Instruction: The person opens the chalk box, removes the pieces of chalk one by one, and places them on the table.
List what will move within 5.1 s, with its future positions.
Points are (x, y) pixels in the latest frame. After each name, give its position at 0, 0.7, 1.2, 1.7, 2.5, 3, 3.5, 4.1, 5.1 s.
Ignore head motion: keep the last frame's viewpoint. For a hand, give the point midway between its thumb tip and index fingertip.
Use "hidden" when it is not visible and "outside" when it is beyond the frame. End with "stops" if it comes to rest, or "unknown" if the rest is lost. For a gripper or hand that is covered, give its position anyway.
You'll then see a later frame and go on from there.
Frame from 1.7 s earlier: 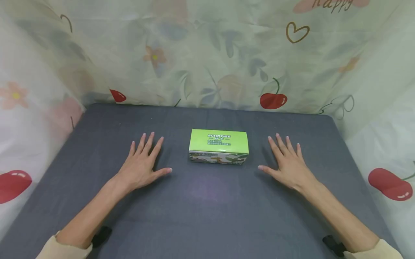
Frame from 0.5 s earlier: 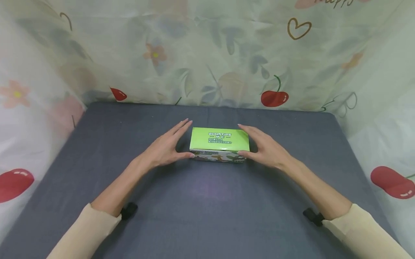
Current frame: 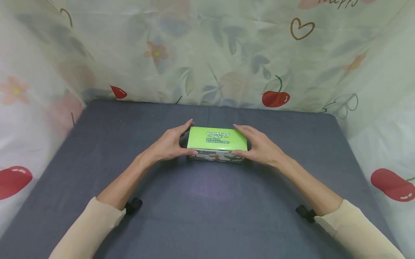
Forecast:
right hand: (232, 139) (229, 139) (229, 138) (229, 138) (230, 135) (239, 132) (243, 130) (246, 125) (240, 128)

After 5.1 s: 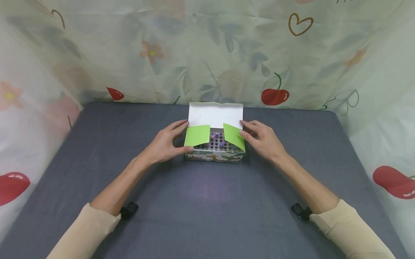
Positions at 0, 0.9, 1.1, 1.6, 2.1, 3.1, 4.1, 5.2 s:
left hand: (192, 135) (192, 136) (192, 136) (194, 135) (194, 133) (191, 127) (180, 125) (183, 136)
right hand: (239, 128) (236, 131) (236, 132) (235, 134) (234, 135) (235, 131) (251, 126) (256, 134)

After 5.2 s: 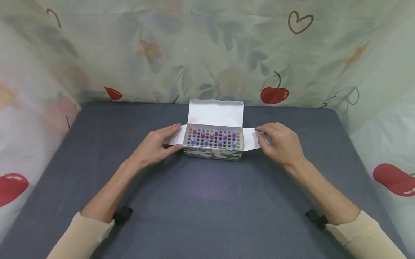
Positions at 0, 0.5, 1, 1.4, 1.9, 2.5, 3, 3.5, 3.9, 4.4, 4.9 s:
left hand: (183, 135) (189, 136) (190, 135) (194, 134) stops
right hand: (256, 133) (248, 139) (247, 136) (241, 134) (235, 133) (232, 134) (233, 133) (236, 129) (234, 126) (235, 123) (230, 129)

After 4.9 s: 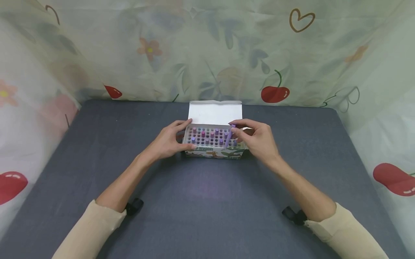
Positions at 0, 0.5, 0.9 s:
purple chalk stick: (229, 137) (220, 148) (215, 159)
right hand: (230, 128) (221, 138) (216, 148)

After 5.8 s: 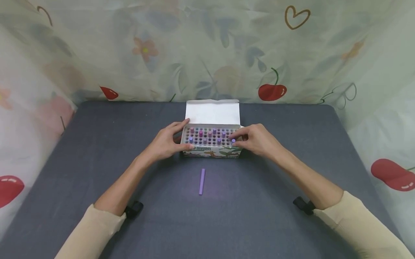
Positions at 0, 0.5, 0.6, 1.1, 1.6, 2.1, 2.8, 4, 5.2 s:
blue-violet chalk stick: (233, 142) (233, 140) (233, 140) (234, 137) (234, 136) (236, 133) (229, 152) (215, 175) (209, 182)
right hand: (231, 142) (231, 141) (231, 140) (233, 137) (232, 133) (234, 125) (226, 140) (213, 161) (210, 168)

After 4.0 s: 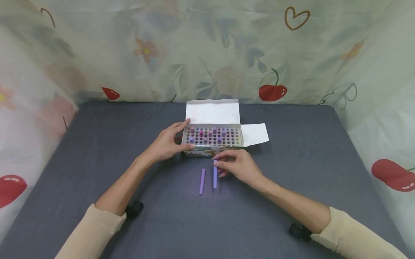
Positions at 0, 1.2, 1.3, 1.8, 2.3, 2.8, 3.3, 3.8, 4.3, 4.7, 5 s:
blue-violet chalk stick: (215, 174) (210, 181) (206, 181) stops
right hand: (214, 161) (210, 168) (210, 168) (210, 169) (211, 166) (214, 160) (219, 150) (221, 141) (224, 133) stops

